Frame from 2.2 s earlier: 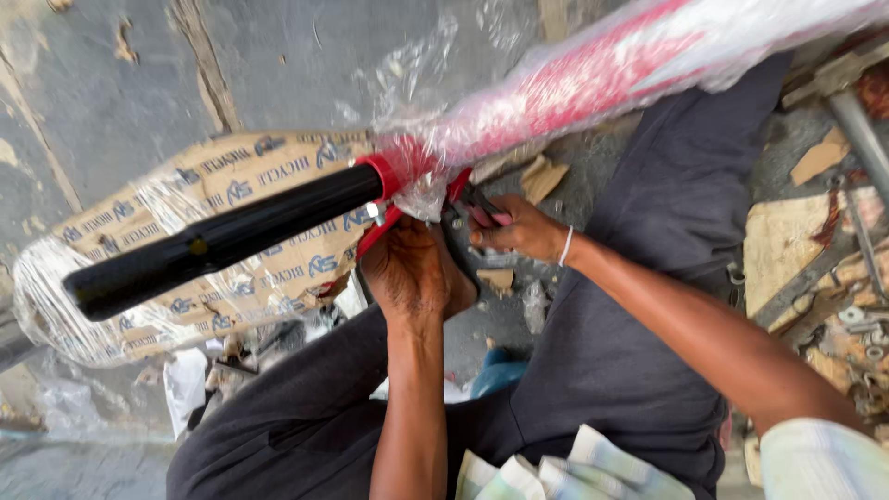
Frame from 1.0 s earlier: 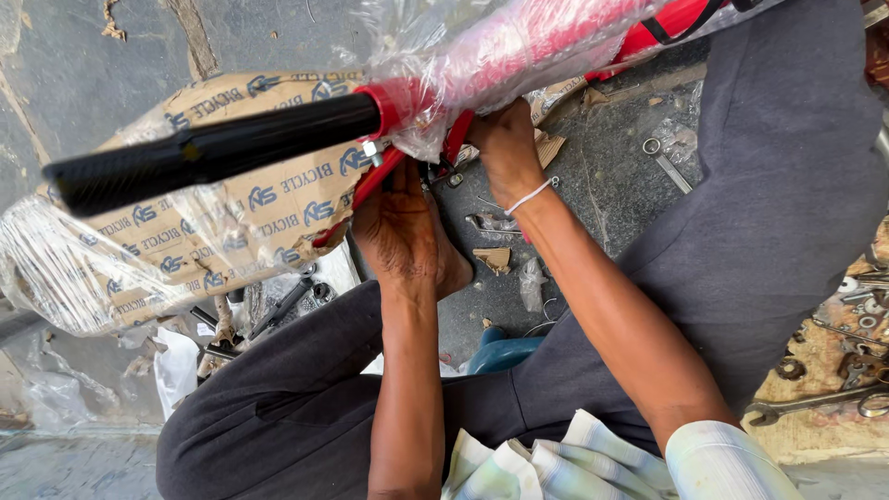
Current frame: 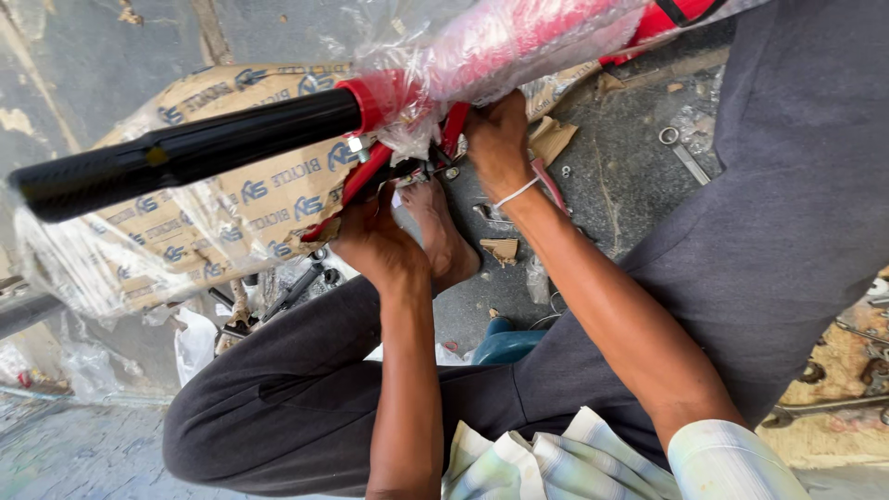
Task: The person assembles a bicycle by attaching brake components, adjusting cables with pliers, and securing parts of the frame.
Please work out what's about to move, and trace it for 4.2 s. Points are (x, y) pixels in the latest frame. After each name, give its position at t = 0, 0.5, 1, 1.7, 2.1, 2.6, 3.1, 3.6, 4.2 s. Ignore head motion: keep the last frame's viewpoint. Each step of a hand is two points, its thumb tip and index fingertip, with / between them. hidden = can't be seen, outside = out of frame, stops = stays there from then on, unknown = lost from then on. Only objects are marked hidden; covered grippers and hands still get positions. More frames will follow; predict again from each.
red bicycle frame wrapped in plastic and cardboard: (389, 100) (394, 109) (388, 109) (346, 135) (337, 131) (358, 116) (358, 124) (351, 157) (346, 129)
black brake caliper: (424, 168) (426, 175) (413, 179) (396, 190) (398, 178) (409, 172) (418, 171) (412, 191) (412, 172)
left hand: (361, 191)/(351, 174) (383, 144)/(383, 131) (380, 139)/(378, 124) (373, 136)/(371, 121) (362, 172)/(350, 153) (352, 201)/(350, 178) (436, 159)/(420, 144) (429, 168)/(418, 155) (433, 165)/(415, 143)
right hand: (455, 110)/(452, 117) (464, 115)/(457, 104) (460, 120)/(456, 106) (447, 132)/(446, 108) (436, 129)/(435, 97) (439, 125)/(437, 101) (451, 119)/(447, 102) (452, 141)/(445, 132) (448, 117)/(440, 120)

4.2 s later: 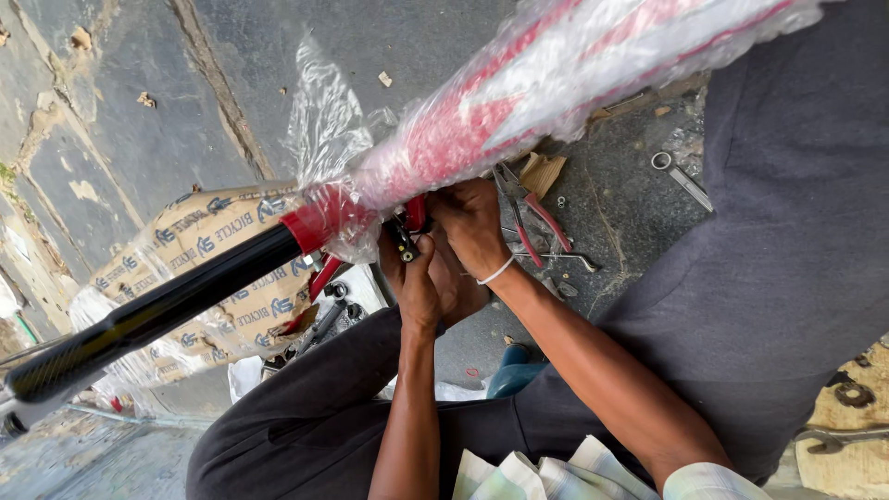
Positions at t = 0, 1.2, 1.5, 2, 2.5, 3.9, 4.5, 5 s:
red bicycle frame wrapped in plastic and cardboard: (333, 217) (363, 202) (366, 203) (355, 219) (365, 188) (403, 174) stops
black brake caliper: (403, 240) (414, 246) (418, 243) (421, 249) (422, 230) (432, 248) (430, 243) (428, 240)
left hand: (422, 233)/(405, 211) (417, 248)/(393, 220) (399, 246)/(392, 224) (403, 228)/(415, 220) (415, 220)/(408, 205) (395, 228)/(417, 217) stops
right hand: (427, 195)/(419, 200) (437, 196)/(426, 186) (436, 201)/(425, 186) (449, 193)/(445, 184) (440, 194)/(429, 195) (575, 238)/(548, 209) (572, 231)/(568, 207) (563, 222)/(566, 204)

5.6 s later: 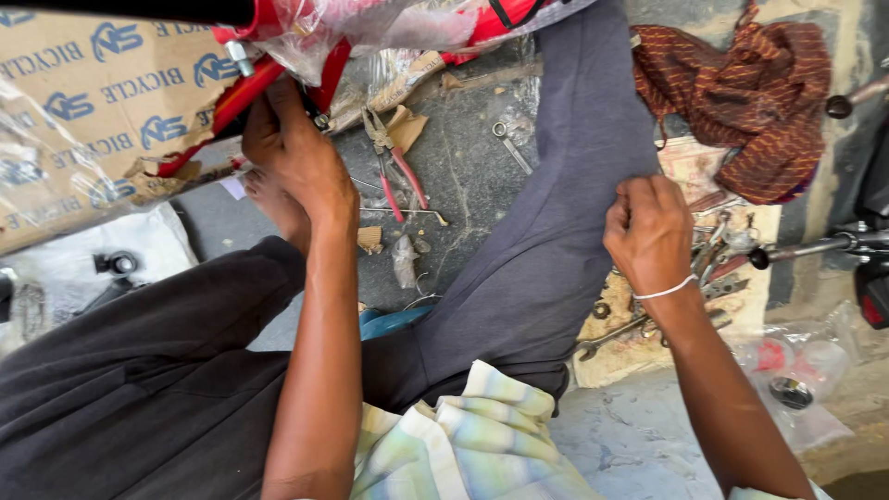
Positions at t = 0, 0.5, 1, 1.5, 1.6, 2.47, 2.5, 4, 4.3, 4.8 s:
red bicycle frame wrapped in plastic and cardboard: (285, 14) (281, 28) outside (248, 24) (243, 21) (245, 28) (245, 28) (248, 35) stops
black brake caliper: (315, 114) (311, 117) (295, 99) (301, 103) (296, 99) (296, 101) (297, 101) (300, 97) (303, 99) (303, 104)
left hand: (276, 78)/(310, 94) (267, 79)/(299, 89) (258, 71)/(283, 73) (261, 66)/(288, 83) (260, 65)/(286, 77) (258, 65)/(285, 80) (258, 64)/(286, 81) (263, 60)/(288, 76) (268, 66)/(292, 79) (265, 65)/(285, 73)
right hand: (629, 199)/(629, 189) (622, 206)/(613, 190) (539, 185)/(537, 171) (330, 60)/(326, 52) (323, 58)/(322, 53) (310, 62)/(301, 33) (310, 62)/(301, 33) (321, 68)/(319, 32) (330, 61)/(334, 21) (324, 75)/(320, 37)

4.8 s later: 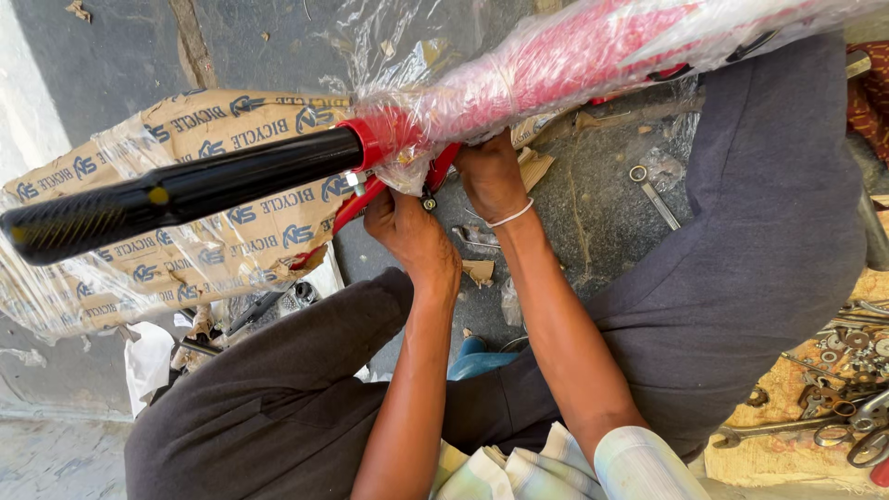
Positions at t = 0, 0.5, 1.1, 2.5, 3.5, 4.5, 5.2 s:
red bicycle frame wrapped in plastic and cardboard: (389, 135) (388, 135) (387, 134) (406, 83) (405, 45) (390, 70) (413, 69)
black brake caliper: (426, 197) (424, 198) (423, 198) (384, 148) (416, 140) (410, 146) (422, 149)
long silver offset ring spanner: hidden hidden hidden hidden (836, 329) (432, 185) (441, 189)
left hand: (397, 167)/(415, 168) (397, 170)/(417, 177) (396, 169)/(415, 173) (355, 177)/(353, 163) (361, 125)/(371, 127) (382, 132)/(373, 133) (376, 134)/(383, 145)
right hand: (452, 151)/(452, 118) (452, 145)/(449, 120) (447, 157)/(438, 137) (514, 298)/(518, 282) (825, 340)/(811, 324) (458, 167)/(463, 156) (467, 176)/(469, 162)

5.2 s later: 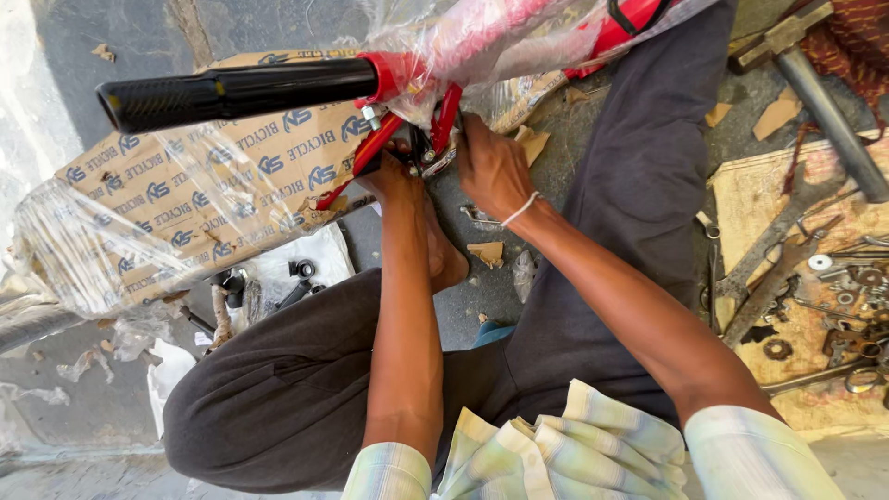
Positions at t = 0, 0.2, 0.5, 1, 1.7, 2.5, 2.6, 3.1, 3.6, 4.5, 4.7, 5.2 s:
red bicycle frame wrapped in plastic and cardboard: (403, 75) (406, 88) (401, 79) (405, 77) (401, 73) (412, 59) (409, 70) (402, 79) (403, 80) (412, 74) (402, 89) (371, 124)
black brake caliper: (417, 149) (412, 158) (413, 152) (416, 153) (407, 147) (413, 140) (412, 144) (411, 151) (410, 151) (417, 148) (411, 153) (399, 170)
long silver offset ring spanner: (442, 161) (475, 151) (470, 138) (548, 173) (528, 164) (527, 144) (517, 167) (525, 178) (465, 131) (478, 135) (456, 130) (448, 121)
left hand: (373, 138)/(381, 147) (374, 140)/(378, 142) (377, 142)/(379, 147) (388, 143)/(380, 145) (381, 142)/(380, 146) (382, 133)/(377, 135) (384, 133)/(378, 135) (380, 134)/(376, 137) (368, 134)/(374, 136) (378, 139)/(379, 140) (374, 141)/(377, 140) (351, 155)/(359, 147)
right hand: (465, 147)/(465, 133) (470, 145)/(474, 143) (469, 145)/(465, 132) (482, 140)/(490, 154) (455, 141)/(470, 156) (459, 130)/(471, 146) (468, 121)/(482, 133) (446, 131)/(460, 146) (449, 124)/(462, 133) (469, 131)/(475, 131) (458, 130)/(456, 122) (447, 123)/(444, 116)

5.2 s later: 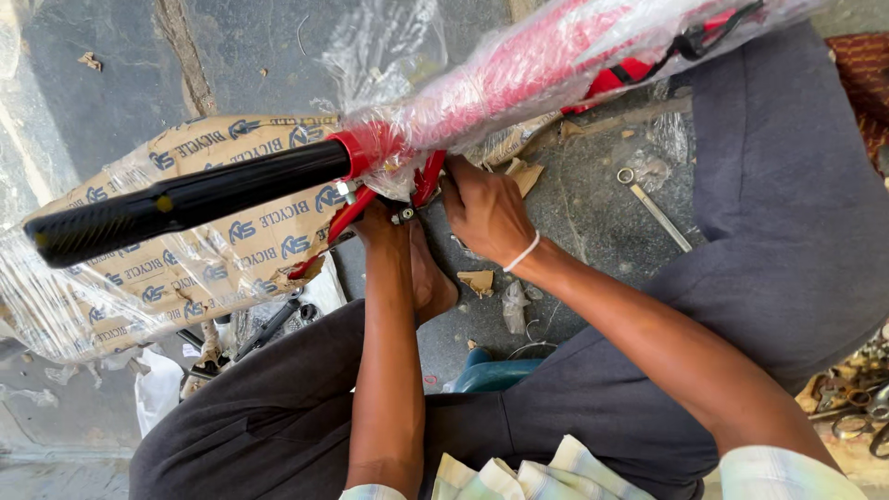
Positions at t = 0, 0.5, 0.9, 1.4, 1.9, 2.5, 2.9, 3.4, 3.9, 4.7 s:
red bicycle frame wrapped in plastic and cardboard: (375, 147) (399, 127) (399, 129) (406, 151) (418, 116) (423, 125) (425, 129) (416, 108) (407, 107) (417, 122)
black brake caliper: (399, 208) (406, 208) (402, 217) (417, 228) (398, 266) (398, 266) (398, 266) (398, 266) (414, 209) (419, 201)
long silver offset ring spanner: (450, 181) (486, 259) (488, 211) (489, 242) (413, 280) (405, 287) (408, 299) (405, 301) (473, 240) (463, 195)
left hand: (353, 179)/(362, 169) (279, 258)/(290, 209) (306, 222)/(331, 174) (318, 219)/(340, 177) (266, 243)/(282, 204) (258, 246)/(270, 205) (264, 229)/(272, 193) (246, 283)/(257, 227) (365, 191)/(359, 176) (387, 176)/(391, 172)
right hand: (448, 183)/(446, 174) (465, 218)/(463, 230) (480, 205)/(482, 207) (489, 208)/(480, 216) (419, 282)/(409, 290) (410, 261)/(402, 277) (403, 262)/(398, 281) (425, 337)/(412, 341) (480, 257)/(477, 234) (463, 204)/(465, 197)

